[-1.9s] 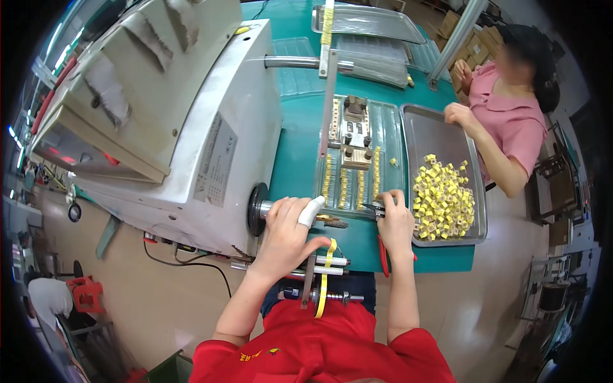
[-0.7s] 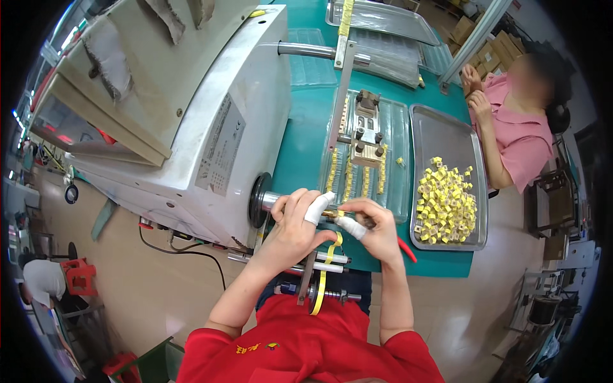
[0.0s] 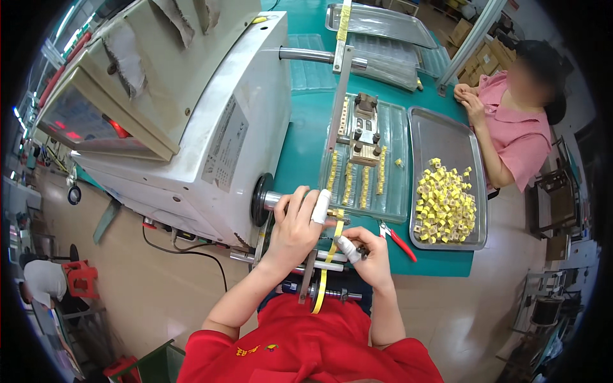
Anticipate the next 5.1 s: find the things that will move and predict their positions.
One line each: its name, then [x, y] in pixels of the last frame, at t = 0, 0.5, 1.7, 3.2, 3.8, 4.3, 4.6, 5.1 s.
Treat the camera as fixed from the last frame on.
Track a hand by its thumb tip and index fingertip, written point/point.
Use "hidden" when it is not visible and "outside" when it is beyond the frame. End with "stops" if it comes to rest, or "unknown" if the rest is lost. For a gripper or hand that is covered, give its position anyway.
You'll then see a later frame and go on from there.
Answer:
small black snips: [362, 251] [357, 250] [353, 248] [347, 248] [363, 230] [353, 224] [368, 222] [386, 230]
small yellow-taped bobbin: [340, 214] [341, 214] [340, 215] [341, 213] [341, 213] [341, 213] [341, 213] [365, 211]
left hand: [334, 225]/[323, 193] [311, 226]/[323, 209] [320, 221]/[326, 208] [313, 221]/[320, 195] [327, 223]/[325, 193] [330, 228]/[325, 194] [331, 233]/[324, 194] [331, 238]/[327, 195]
right hand: [336, 243]/[340, 236] [339, 232]/[339, 231] [343, 245]/[346, 234] [342, 248]/[345, 241] [351, 236]/[361, 223] [356, 230]/[361, 216] [364, 227]/[368, 212] [358, 219]/[358, 213]

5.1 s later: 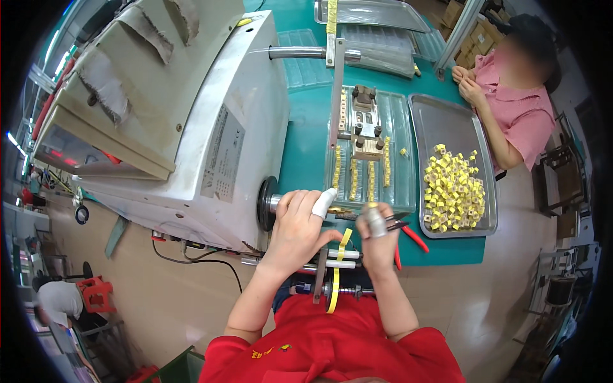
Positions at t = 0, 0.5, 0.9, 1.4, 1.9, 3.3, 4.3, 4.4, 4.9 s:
small black snips: [395, 223] [437, 228] [440, 237] [419, 245] [450, 216] [372, 216] [361, 247] stops
small yellow-taped bobbin: [372, 206] [416, 221] [421, 234] [401, 231] hidden hidden hidden hidden hidden
left hand: [339, 236]/[332, 192] [336, 236]/[329, 191] [331, 235]/[327, 191] [332, 235]/[328, 190] [332, 234]/[325, 191] [336, 236]/[328, 194] [316, 223]/[328, 207] [316, 224]/[328, 207] [319, 221]/[341, 203]
right hand: [365, 214]/[365, 208] [416, 228]/[400, 215] [422, 237]/[406, 226] [390, 241]/[397, 224] [443, 216]/[459, 201] [346, 219]/[347, 204] [340, 233]/[343, 228] stops

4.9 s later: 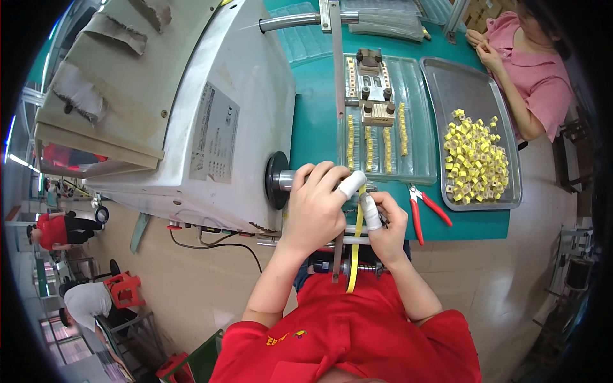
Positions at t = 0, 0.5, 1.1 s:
small black snips: [383, 220] [376, 209] [372, 214]
right hand: [359, 204]/[362, 200] [370, 209]/[371, 198] [368, 215]/[367, 200]

